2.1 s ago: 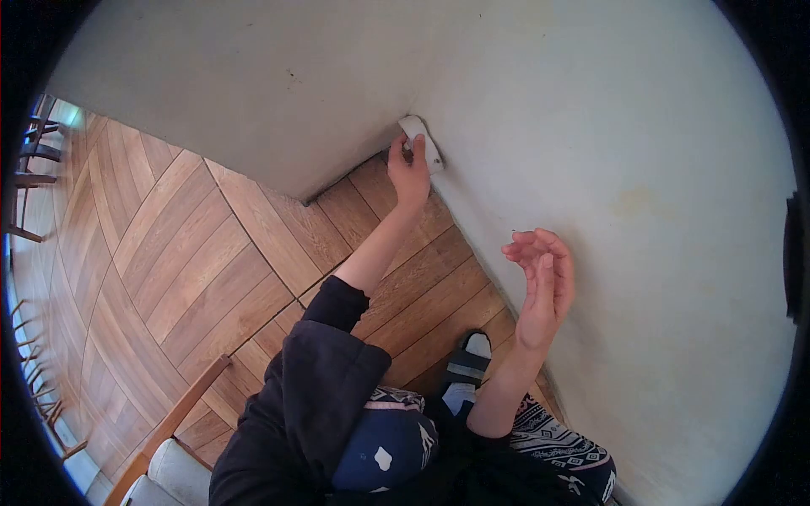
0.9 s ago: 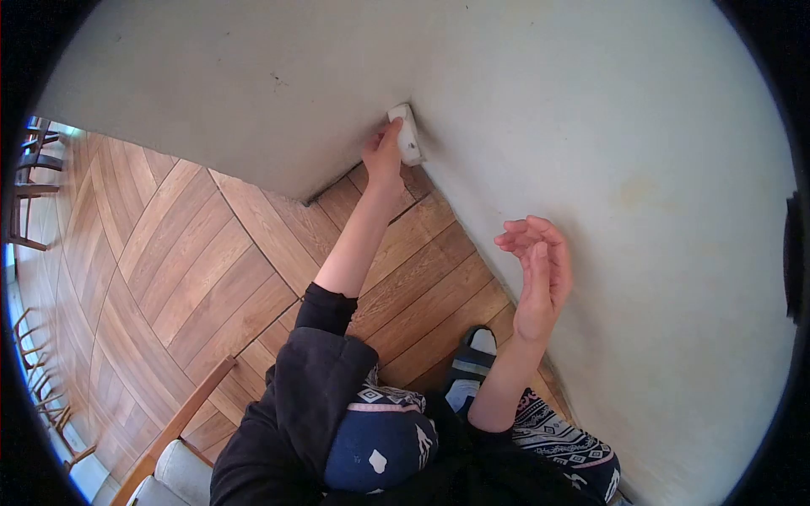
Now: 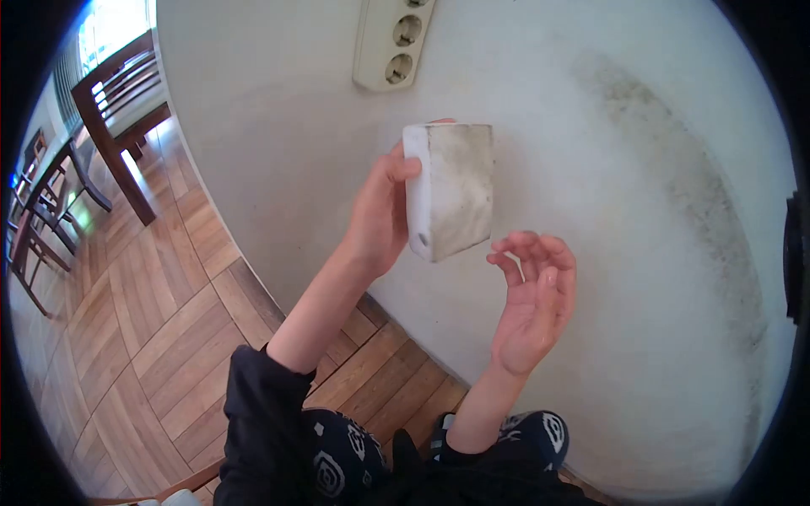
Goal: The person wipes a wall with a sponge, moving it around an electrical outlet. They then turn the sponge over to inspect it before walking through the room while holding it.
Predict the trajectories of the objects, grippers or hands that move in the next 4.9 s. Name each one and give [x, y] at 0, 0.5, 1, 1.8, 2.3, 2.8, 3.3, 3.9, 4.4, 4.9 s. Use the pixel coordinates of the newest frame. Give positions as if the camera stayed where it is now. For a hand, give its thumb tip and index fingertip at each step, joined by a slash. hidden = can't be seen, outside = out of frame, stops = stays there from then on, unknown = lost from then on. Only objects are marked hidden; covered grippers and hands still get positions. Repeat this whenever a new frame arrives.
white rectangular sponge: [449, 190] [579, 223] [692, 337] [716, 424] [716, 412] [725, 384] [721, 376] [719, 379] [716, 378] [719, 397]
left hand: [415, 161]/[441, 129] [595, 236]/[576, 166] [603, 269]/[610, 238] [597, 284]/[617, 242] [588, 289]/[615, 244] [589, 292]/[617, 241] [590, 297]/[620, 248] [587, 291]/[616, 244] [586, 288]/[612, 239] unknown
right hand: [541, 270]/[535, 235] [532, 267]/[600, 215] [713, 372]/[705, 287] [716, 422]/[728, 429] [715, 408]/[728, 414] [707, 368]/[735, 382] [713, 366]/[735, 380] [711, 366]/[733, 375] [706, 374]/[729, 385] [708, 379]/[729, 393]

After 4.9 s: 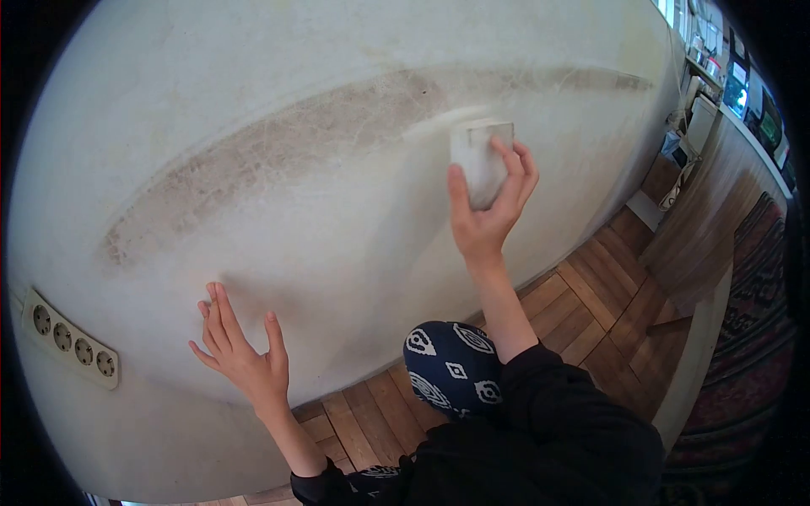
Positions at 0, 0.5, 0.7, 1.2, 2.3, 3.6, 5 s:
white rectangular sponge: [482, 162] [461, 161] [444, 164] [432, 164] [543, 175] [500, 151] [502, 146]
right hand: [446, 175]/[485, 145] [430, 177]/[461, 148] [419, 179]/[450, 146] [414, 178]/[442, 145] [559, 176]/[549, 151] [477, 157]/[506, 133] [467, 156]/[491, 131]

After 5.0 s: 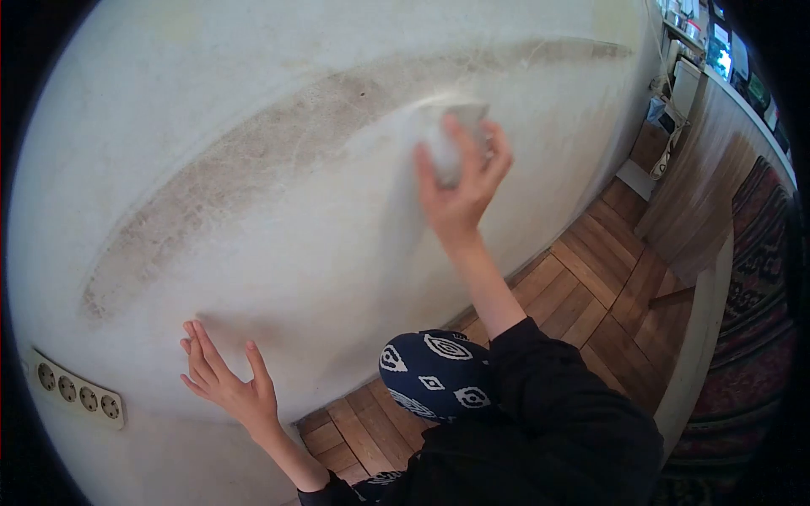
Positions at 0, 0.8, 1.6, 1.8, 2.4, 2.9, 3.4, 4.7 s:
white rectangular sponge: [453, 143] [417, 161] [415, 170] [471, 136] [486, 134] [509, 120] [507, 119] [379, 181]
right hand: [416, 159]/[437, 128] [394, 173]/[413, 142] [399, 174]/[416, 148] [427, 153]/[443, 129] [459, 144]/[474, 122] [468, 130]/[491, 110] [473, 125]/[495, 107] [360, 205]/[361, 181]

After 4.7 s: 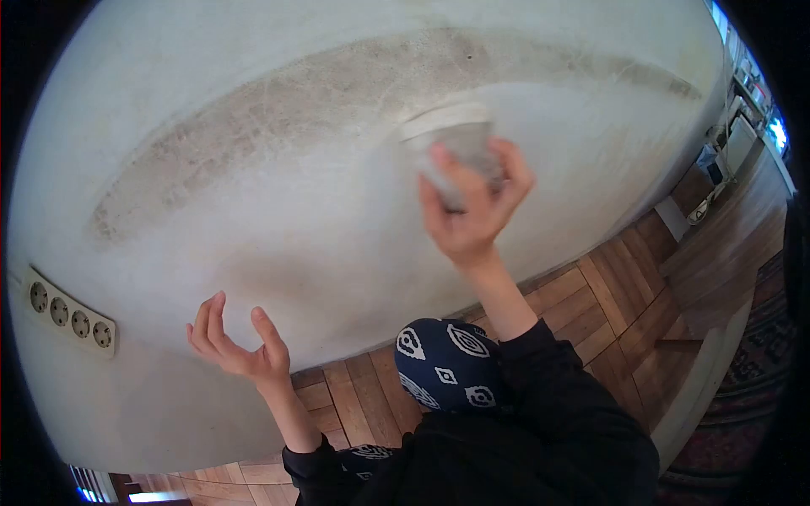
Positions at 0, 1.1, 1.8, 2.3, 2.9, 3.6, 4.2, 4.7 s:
white rectangular sponge: [453, 154] [240, 380] [232, 451] [249, 339] [232, 275] outside hidden hidden
left hand: [246, 310]/[216, 297] outside outside [160, 445]/[137, 434] [121, 400]/[88, 370] unknown
right hand: [425, 174]/[437, 149] [238, 332]/[206, 374] [211, 415]/[212, 456] [284, 293]/[219, 306] [293, 182]/[182, 231] [136, 504]/outside unknown

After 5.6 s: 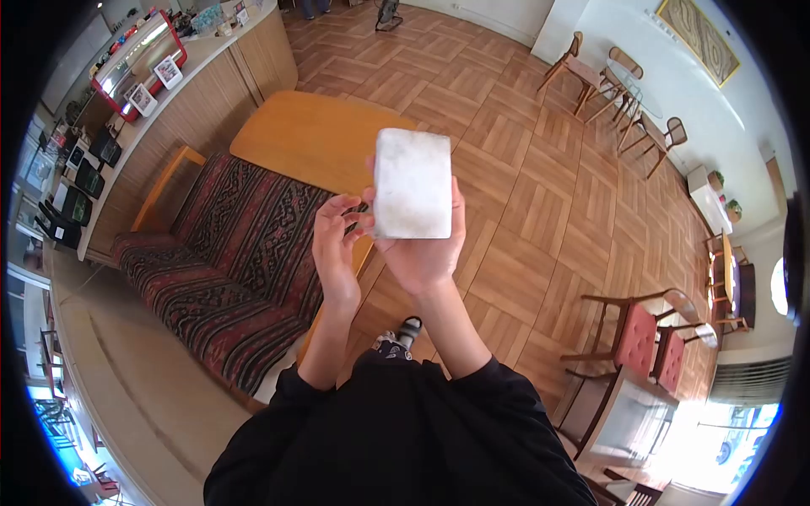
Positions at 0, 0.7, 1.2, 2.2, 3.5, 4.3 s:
white rectangular sponge: [413, 183] [566, 41] [525, 0] outside outside outside
left hand: [338, 216]/[347, 196] [539, 50]/[533, 44] [507, 4]/[496, 3] outside outside outside
right hand: [459, 177]/[402, 148] [579, 44]/[559, 26] outside outside outside outside

